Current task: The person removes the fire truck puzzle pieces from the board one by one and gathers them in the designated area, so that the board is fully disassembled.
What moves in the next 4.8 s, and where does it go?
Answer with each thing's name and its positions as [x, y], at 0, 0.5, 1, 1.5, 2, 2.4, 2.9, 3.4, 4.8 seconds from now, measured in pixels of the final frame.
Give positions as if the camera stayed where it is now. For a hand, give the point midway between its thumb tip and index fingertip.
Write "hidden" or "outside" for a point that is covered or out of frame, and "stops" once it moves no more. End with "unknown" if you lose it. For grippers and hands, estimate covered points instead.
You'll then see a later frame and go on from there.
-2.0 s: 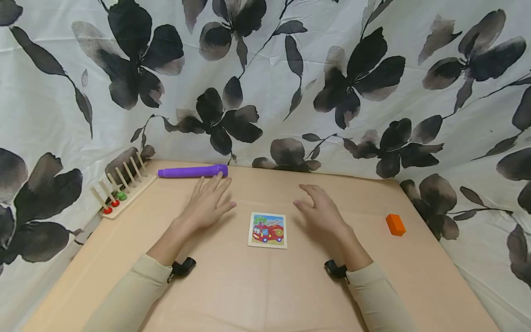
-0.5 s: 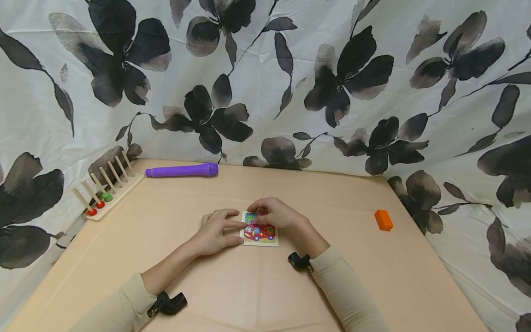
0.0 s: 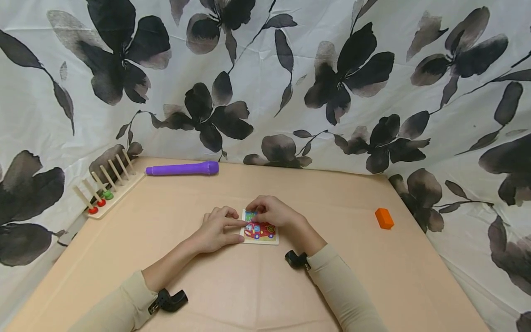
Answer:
green and blue puzzle piece: [250, 216] [249, 216] [249, 216] [249, 216] [249, 216] [248, 217] [248, 216] [250, 214] [280, 204]
right hand: [246, 216] [245, 217] [246, 217] [246, 218] [246, 218] [244, 219] [245, 218] [247, 213] [279, 200]

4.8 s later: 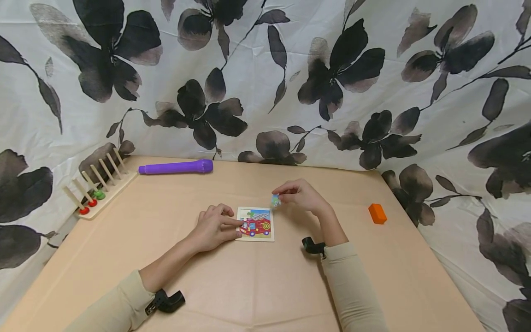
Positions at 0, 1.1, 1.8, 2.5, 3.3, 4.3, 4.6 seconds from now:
green and blue puzzle piece: [275, 200] [287, 200] stops
right hand: [275, 196] [287, 197] [287, 199] [286, 199] [286, 200] [284, 194] [280, 192]

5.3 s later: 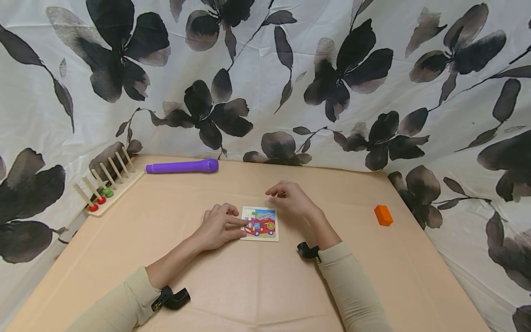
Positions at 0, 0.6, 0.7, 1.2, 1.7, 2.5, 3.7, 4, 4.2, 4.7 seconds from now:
blue puzzle piece with green edge: [260, 213] [260, 213] [260, 213] [259, 213] [258, 213] [259, 213] [258, 212] [258, 211] [260, 208] [269, 202]
right hand: [266, 198] [255, 206] [254, 208] [251, 213] [250, 216] [250, 216] [253, 213] [254, 210] [255, 208] [264, 203]

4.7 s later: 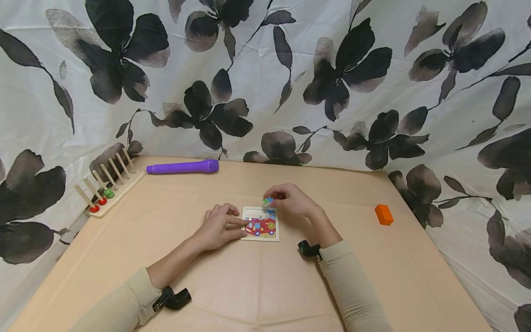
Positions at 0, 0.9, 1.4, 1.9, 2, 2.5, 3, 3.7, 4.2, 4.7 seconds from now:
blue puzzle piece with green edge: [269, 202] [289, 197] [297, 197] [303, 199] [304, 199] [306, 202] stops
right hand: [264, 202] [289, 195] [297, 194] [303, 194] [303, 194] [304, 198] stops

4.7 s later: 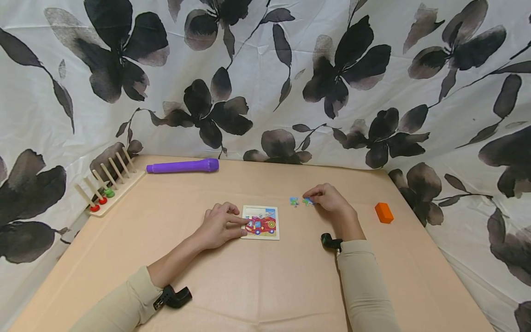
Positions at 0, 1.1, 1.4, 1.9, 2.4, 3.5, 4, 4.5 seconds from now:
right hand: [306, 198] [290, 191] [284, 192] [276, 198] [269, 206] [264, 218] stops

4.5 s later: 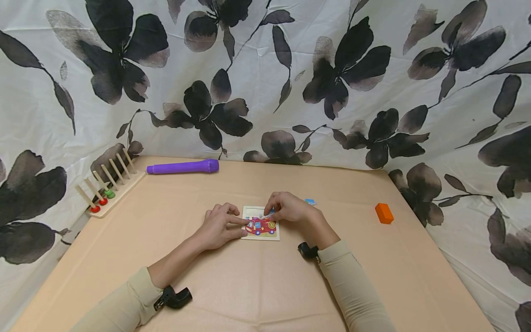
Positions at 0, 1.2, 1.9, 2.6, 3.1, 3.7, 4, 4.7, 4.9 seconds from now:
blue and white puzzle piece: [271, 212] [272, 212] [273, 209] [282, 201] [294, 194] [307, 194] [312, 195] [322, 198] [324, 200]
right hand: [264, 219] [266, 217] [270, 210] [280, 197] [292, 190] [304, 190] [309, 190] [320, 193] [323, 195]

